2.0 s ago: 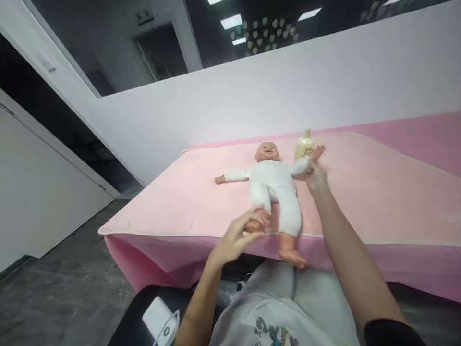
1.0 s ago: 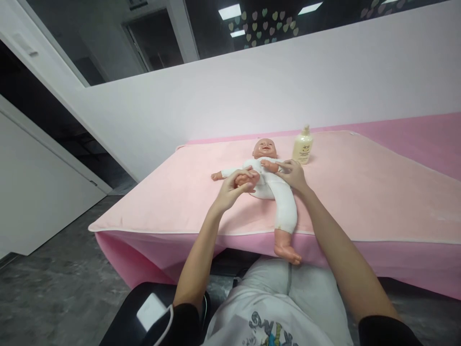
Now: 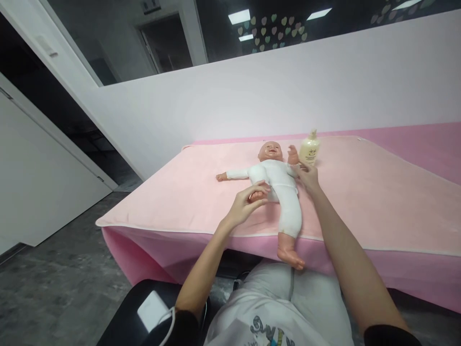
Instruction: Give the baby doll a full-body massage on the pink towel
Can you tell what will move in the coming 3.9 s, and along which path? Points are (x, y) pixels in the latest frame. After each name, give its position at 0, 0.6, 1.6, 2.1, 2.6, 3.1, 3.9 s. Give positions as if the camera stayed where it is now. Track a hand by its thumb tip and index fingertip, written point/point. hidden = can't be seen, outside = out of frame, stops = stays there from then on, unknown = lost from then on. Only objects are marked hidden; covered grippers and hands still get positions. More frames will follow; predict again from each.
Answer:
left hand: (268, 200)/(269, 193) (260, 180)/(262, 174) (264, 184)/(266, 175) (269, 205)/(273, 190) (275, 222)/(277, 210) (270, 172)/(272, 158) (273, 183)/(277, 171)
right hand: (292, 165)/(296, 159) (284, 172)/(287, 162) (296, 165)/(300, 160) (295, 168)/(298, 161) (312, 163)/(312, 162) (284, 172)/(287, 161) (285, 171)/(287, 161)

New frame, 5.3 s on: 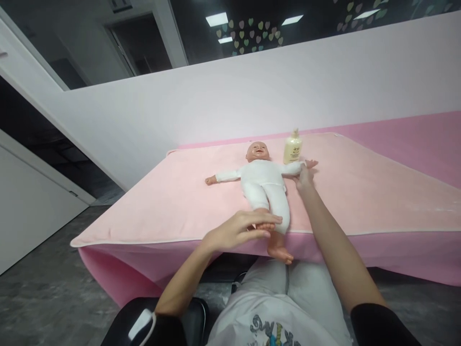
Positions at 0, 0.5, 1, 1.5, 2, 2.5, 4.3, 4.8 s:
left hand: (268, 230)/(282, 217) (266, 207)/(276, 196) (262, 236)/(270, 224) (251, 180)/(248, 173) (235, 175)/(227, 173) (237, 166)/(220, 161) unknown

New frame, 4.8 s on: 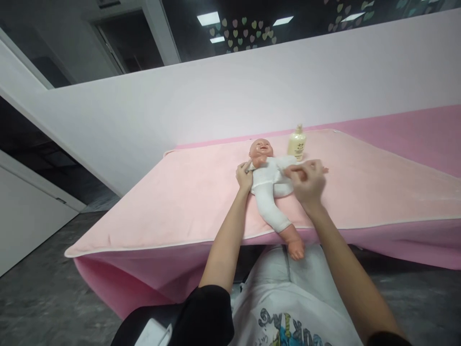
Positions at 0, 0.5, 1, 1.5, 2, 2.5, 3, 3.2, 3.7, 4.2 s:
left hand: (250, 171)/(252, 159) (245, 165)/(239, 159) (250, 172)/(254, 161) (240, 165)/(235, 162) (250, 171)/(252, 161) (241, 167)/(236, 162) (248, 167)/(247, 162) (239, 166)/(237, 162) (250, 168)/(249, 157) (250, 170)/(253, 159)
right hand: (294, 172)/(290, 172) (316, 220)/(312, 214) (283, 171)/(284, 170) (316, 221)/(315, 216) (281, 171)/(282, 168) (328, 205)/(325, 201) (299, 184)/(300, 184) (314, 220)/(312, 220) (281, 169)/(282, 172) (281, 173)/(282, 174)

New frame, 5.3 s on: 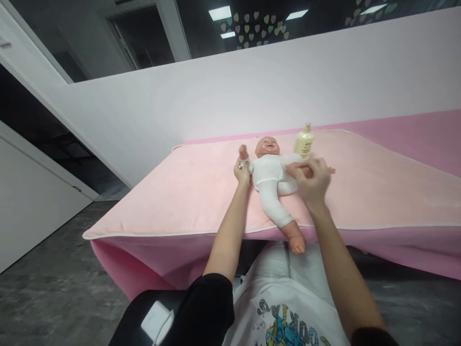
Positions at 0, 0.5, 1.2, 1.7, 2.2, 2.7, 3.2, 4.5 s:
left hand: (248, 163)/(244, 155) (255, 168)/(258, 157) (242, 163)/(240, 161) unknown
right hand: (297, 169)/(296, 170) (283, 177)/(283, 175) (308, 228)/(307, 230) (294, 169)/(293, 170) (285, 177)/(284, 174) (319, 232)/(315, 232) (316, 190)/(312, 189) (322, 241)/(322, 240)

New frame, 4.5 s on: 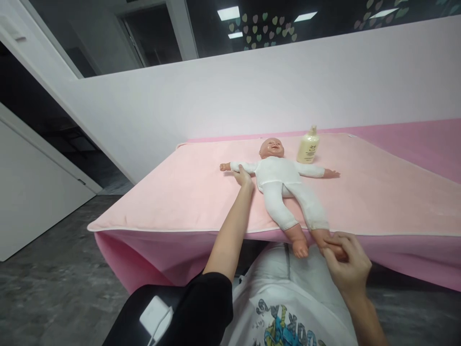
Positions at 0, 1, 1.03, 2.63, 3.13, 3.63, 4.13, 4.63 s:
left hand: (238, 165)/(237, 166) (259, 168)/(262, 159) (259, 167)/(262, 158) (252, 162)/(241, 160) (246, 159)/(246, 160) (246, 164)/(247, 163) (248, 165)/(245, 163) (249, 165)/(243, 162)
right hand: (325, 244)/(325, 243) (322, 187)/(320, 188) (326, 191)/(323, 192) (290, 162)/(288, 160) (290, 163)/(289, 159) (294, 163)/(295, 161) stops

